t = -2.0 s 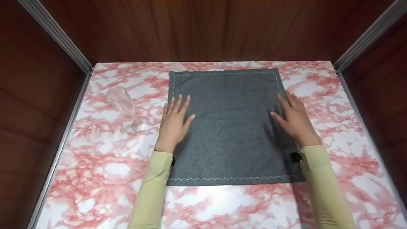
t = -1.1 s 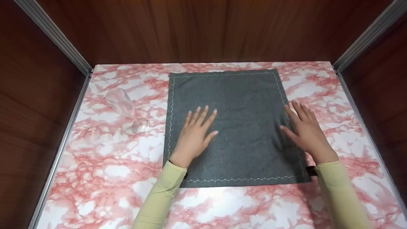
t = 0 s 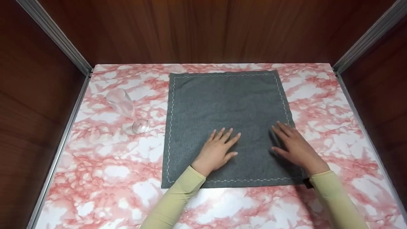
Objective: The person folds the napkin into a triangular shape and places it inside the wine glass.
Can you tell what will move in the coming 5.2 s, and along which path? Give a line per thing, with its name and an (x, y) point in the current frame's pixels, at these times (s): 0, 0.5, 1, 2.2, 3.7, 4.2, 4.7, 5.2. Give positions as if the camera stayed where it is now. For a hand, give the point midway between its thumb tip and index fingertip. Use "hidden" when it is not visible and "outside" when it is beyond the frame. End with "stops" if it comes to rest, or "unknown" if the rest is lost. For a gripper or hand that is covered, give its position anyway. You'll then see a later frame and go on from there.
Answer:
left hand: (242, 142) (238, 146) (236, 145) (279, 175) (274, 171) (271, 166) (279, 158) (282, 151)
right hand: (275, 135) (271, 142) (270, 142) (283, 151) (282, 171) (284, 167) (295, 153) (292, 141)

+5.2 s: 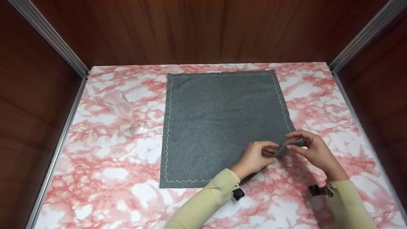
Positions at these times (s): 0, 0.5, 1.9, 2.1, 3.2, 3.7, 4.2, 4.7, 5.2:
gray cloth napkin with stitched border: (227, 127) (226, 126) (226, 126) (227, 126) (225, 125) (224, 123) (222, 122) (220, 121) (215, 119)
left hand: (280, 150) (269, 143) (242, 125) (237, 124) (225, 113) (217, 109) (212, 107) (205, 102) (195, 92)
right hand: (290, 140) (290, 132) (289, 133) (287, 131) (273, 118) (275, 114) (273, 103) (265, 96) (253, 86)

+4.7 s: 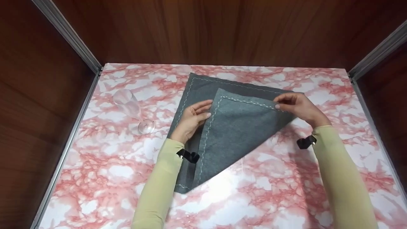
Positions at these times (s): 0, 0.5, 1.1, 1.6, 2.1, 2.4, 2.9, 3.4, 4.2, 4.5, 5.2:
gray cloth napkin with stitched border: (229, 125) (224, 122) (220, 118) (220, 115) (219, 114) (219, 114) (219, 114) (219, 115) (229, 126) (232, 129) (232, 129)
left hand: (215, 106) (205, 94) (195, 86) (192, 82) (191, 82) (191, 83) (189, 85) (188, 89) (200, 96) (202, 100) (203, 100)
right hand: (277, 102) (266, 91) (252, 80) (247, 78) (243, 76) (243, 77) (246, 77) (255, 79) (270, 97) (272, 101) (252, 94)

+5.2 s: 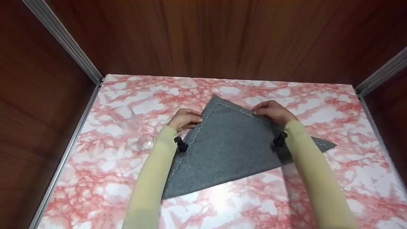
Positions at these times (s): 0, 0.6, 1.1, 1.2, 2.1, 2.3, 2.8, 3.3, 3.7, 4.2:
right hand: (256, 110) (261, 114) (260, 113) (260, 112) (257, 105) (255, 105) (254, 103) (261, 107) (265, 108) (266, 110)

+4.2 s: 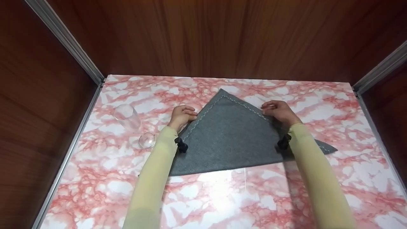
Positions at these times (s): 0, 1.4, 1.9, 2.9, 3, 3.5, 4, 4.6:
gray cloth napkin with stitched border: (230, 137) (230, 138) (241, 134) (245, 130) stops
left hand: (199, 112) (202, 168) (211, 160) (230, 158) (224, 157) (195, 153) (187, 153) (209, 139)
right hand: (265, 108) (272, 145) (274, 147) (245, 156) (250, 156) (286, 152) (306, 150) (277, 152)

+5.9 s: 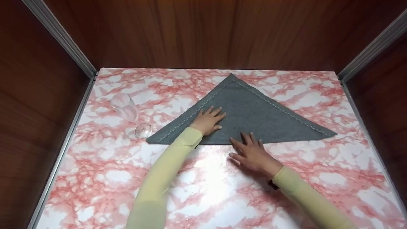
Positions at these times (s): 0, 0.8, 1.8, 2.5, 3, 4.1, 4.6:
gray cloth napkin with stitched border: (237, 116) (236, 112) (226, 110) (224, 111) (224, 112) (226, 118) (223, 121)
left hand: (227, 119) (221, 113) (212, 115) (212, 112) (214, 110) (213, 110) (208, 114)
right hand: (234, 144) (235, 139) (236, 135) (230, 134) (225, 143) (226, 152) (231, 149)

